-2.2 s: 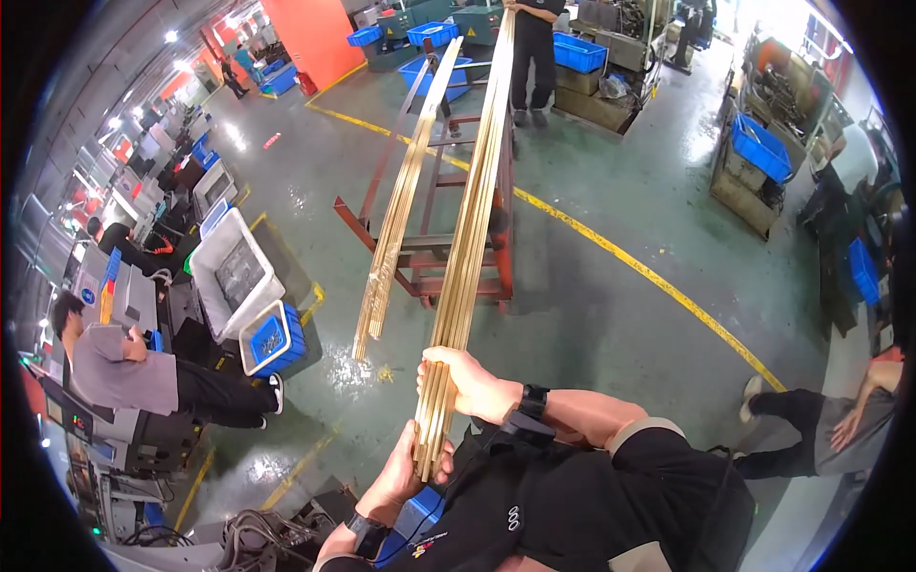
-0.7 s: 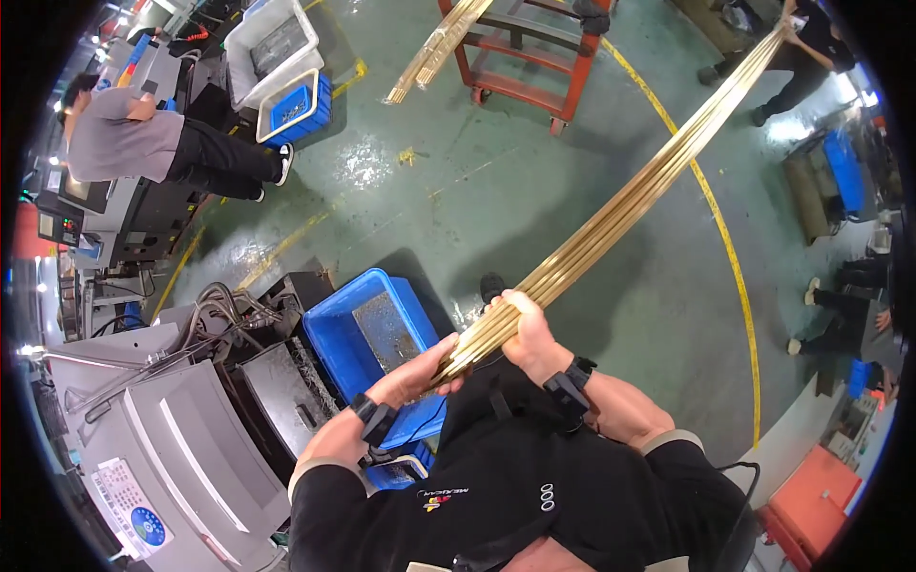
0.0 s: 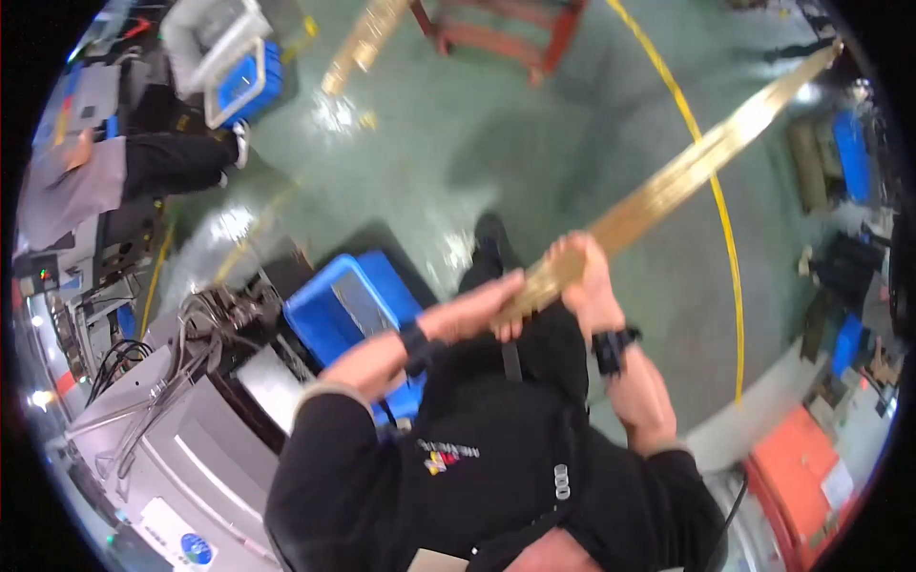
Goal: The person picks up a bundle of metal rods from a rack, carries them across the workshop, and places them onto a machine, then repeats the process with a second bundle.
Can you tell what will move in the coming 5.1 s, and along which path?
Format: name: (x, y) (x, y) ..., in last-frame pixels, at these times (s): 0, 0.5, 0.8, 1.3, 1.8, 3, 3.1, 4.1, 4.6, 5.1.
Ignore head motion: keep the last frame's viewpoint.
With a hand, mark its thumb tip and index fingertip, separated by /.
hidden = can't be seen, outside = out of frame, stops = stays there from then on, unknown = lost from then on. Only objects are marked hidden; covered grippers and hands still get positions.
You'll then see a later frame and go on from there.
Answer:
bundle of bare brass rods: (670, 189) (695, 130) (719, 98) (754, 62) (803, 31) hidden hidden hidden hidden hidden
left hand: (517, 271)/(534, 310) (526, 212)/(536, 254) (570, 154)/(576, 193) (636, 90)/(639, 126) (755, 19)/(763, 40) unknown
right hand: (580, 243)/(578, 244) (579, 176)/(577, 183) (616, 129)/(612, 132) (666, 78)/(662, 81) (768, 19)/(765, 21) unknown

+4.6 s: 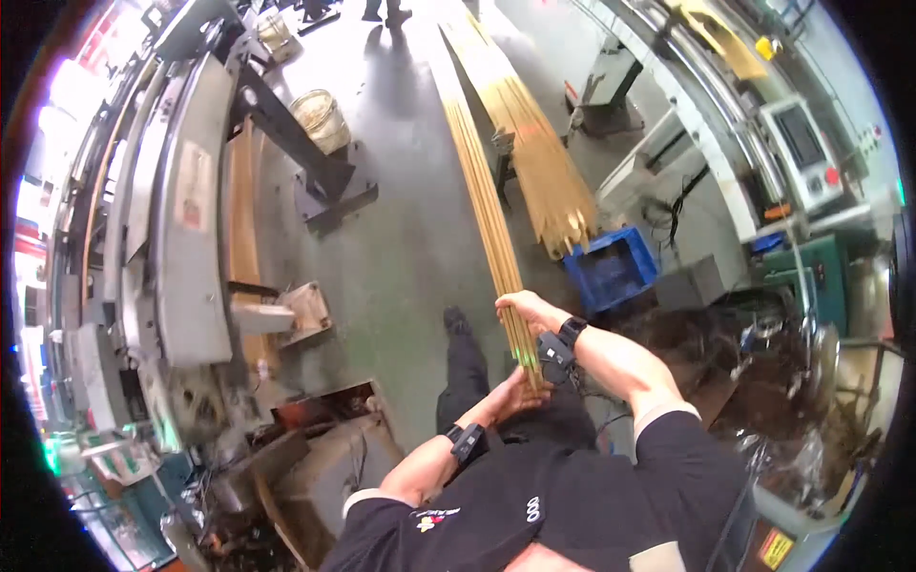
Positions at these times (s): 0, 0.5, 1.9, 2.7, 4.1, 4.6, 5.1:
bundle of bare brass rods: (484, 200) (514, 118) hidden hidden hidden hidden hidden
left hand: (521, 366)/(542, 370) (558, 284)/(567, 289) (456, 179)/(462, 187) (437, 134)/(439, 145) (550, 147)/(545, 151) (515, 119)/(514, 117) (496, 96)/(494, 99)
right hand: (497, 299)/(498, 306) (530, 180)/(532, 186) (543, 192)/(545, 196) (515, 190)/(511, 197) (584, 182)/(578, 197) (585, 155)/(582, 172) (583, 223)/(575, 223)

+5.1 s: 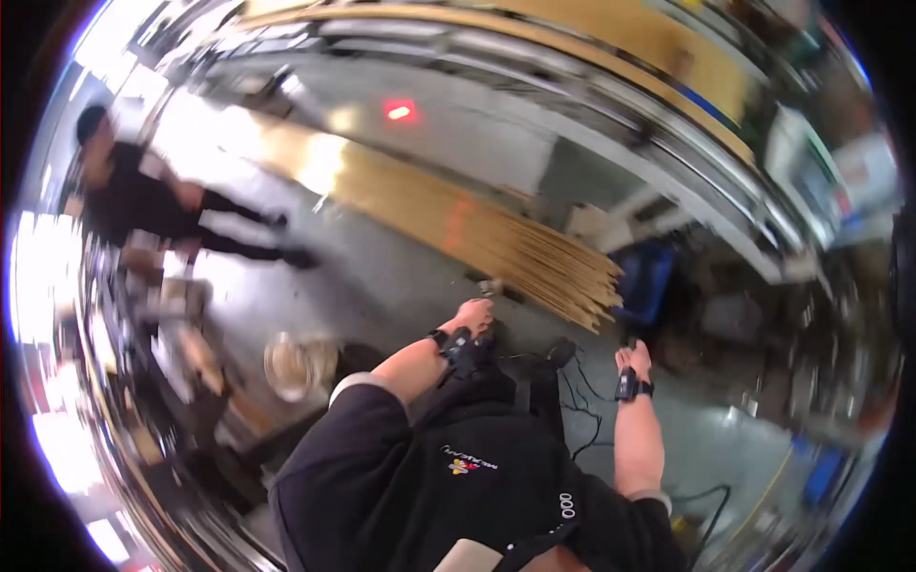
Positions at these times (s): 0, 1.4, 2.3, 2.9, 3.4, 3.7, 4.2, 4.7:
left hand: (487, 302)/(490, 308) (760, 456)/(753, 454) (795, 489)/(790, 488) (802, 496)/(798, 496) (807, 502)/(804, 501) (814, 498)/(811, 498) (828, 492)/(825, 492) (828, 504)/(826, 503)
right hand: (639, 342)/(633, 347) (751, 520)/(748, 516) unknown

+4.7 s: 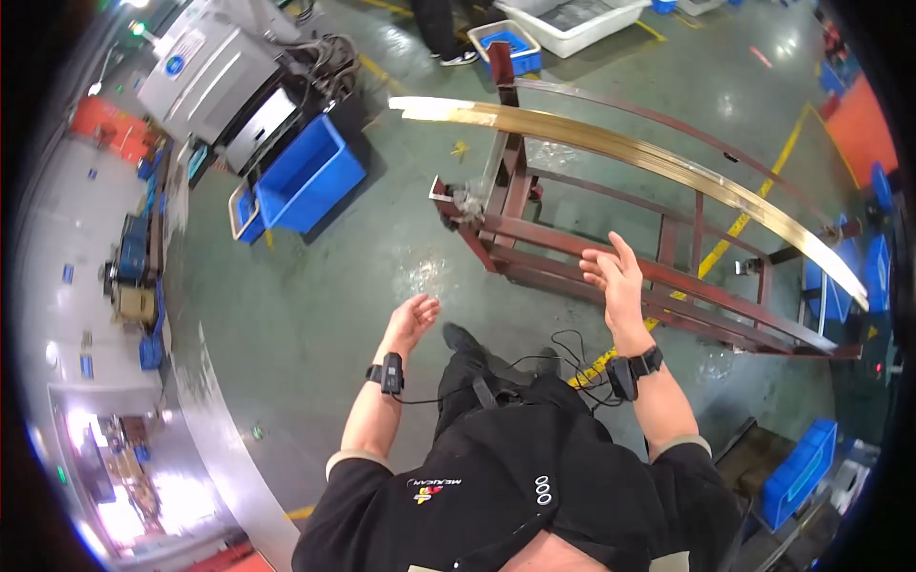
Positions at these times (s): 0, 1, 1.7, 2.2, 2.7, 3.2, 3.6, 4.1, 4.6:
left hand: (419, 296)/(427, 294) (451, 136)/(453, 143) (478, 159)/(478, 166) (488, 229)/(485, 233) (510, 363)/(506, 357) (567, 386)/(562, 378) (579, 407)/(573, 405) (520, 408)/(518, 404) (473, 407)/(476, 407)
right hand: (605, 257)/(612, 235) (484, 270)/(502, 270) (474, 358)/(492, 375) (473, 460)/(489, 468) (460, 536)/(472, 536) outside unknown

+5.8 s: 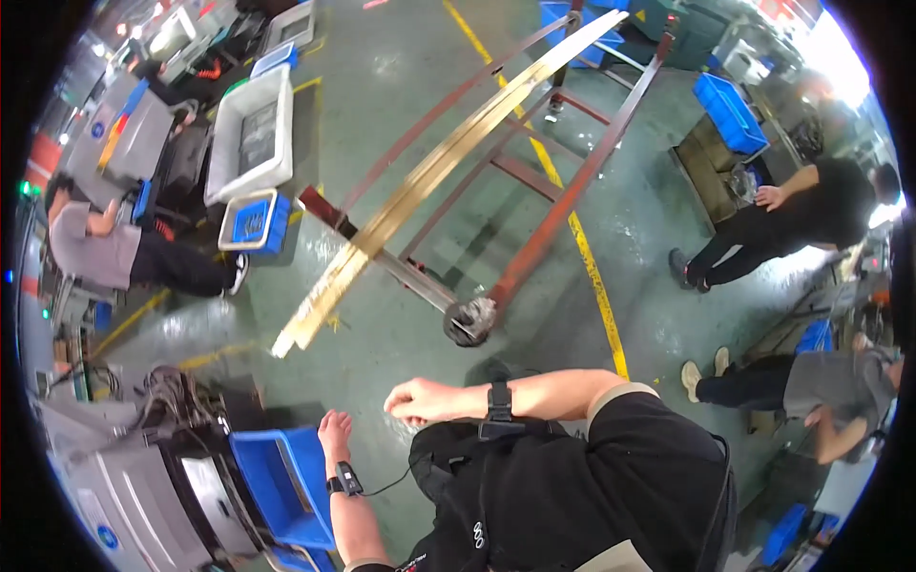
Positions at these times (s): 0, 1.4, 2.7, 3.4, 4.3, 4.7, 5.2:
bundle of plastic-wrapped brass rods: (451, 150) (361, 190) (338, 150) (363, 145) (381, 173) (397, 163) (395, 162)
left hand: (333, 413)/(334, 409) (299, 308)/(301, 326) (242, 299)/(250, 321) (252, 298)/(257, 319) (281, 314)/(278, 321) (306, 333)/(309, 345) (308, 319)/(320, 338)
right hand: (394, 413)/(388, 413) (295, 315)/(291, 328) (244, 290)/(241, 297) (293, 283)/(294, 283) (329, 296)/(322, 303) (330, 317)/(320, 319) (317, 308)/(314, 308)

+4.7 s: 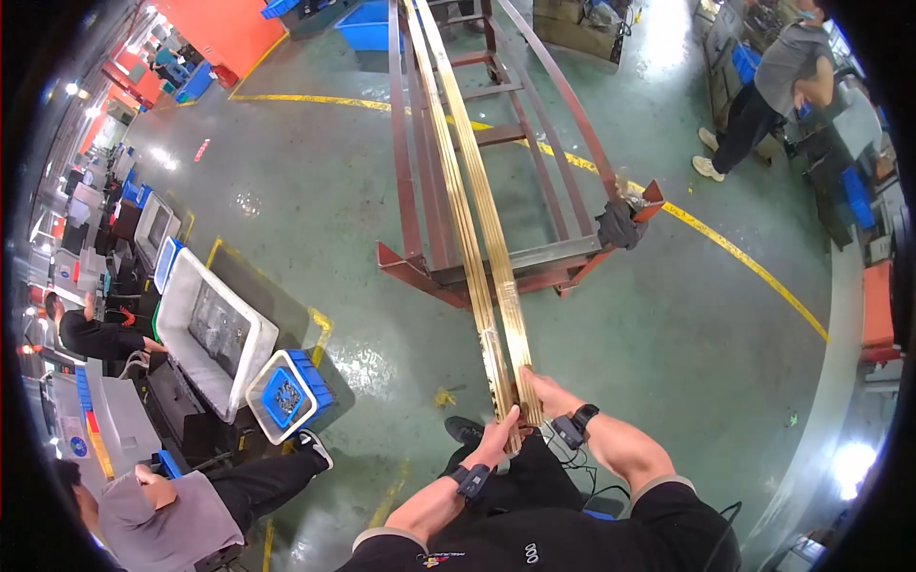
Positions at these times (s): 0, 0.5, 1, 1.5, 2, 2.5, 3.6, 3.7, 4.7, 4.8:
bundle of plastic-wrapped brass rods: (462, 172) (458, 180) (461, 184) (459, 177) (467, 202) (468, 188) (819, 202) (843, 185) (736, 62) (733, 74)
left hand: (514, 410)/(522, 419) (494, 402)/(516, 406) (489, 384)/(531, 394) (483, 399)/(530, 404) (483, 383)/(528, 383) (488, 399)/(541, 411) (716, 441)/(768, 440) (780, 378)/(812, 386) (764, 166)/(790, 181) (750, 138)/(779, 158)
right hand: (522, 371)/(510, 386) (503, 379)/(491, 386) (508, 380)/(490, 388) (507, 394)/(490, 392) (508, 360)/(483, 362) (512, 373)/(486, 379) (766, 372)/(724, 404) (811, 317)/(785, 342) (772, 140)/(760, 151) (755, 115)/(744, 124)

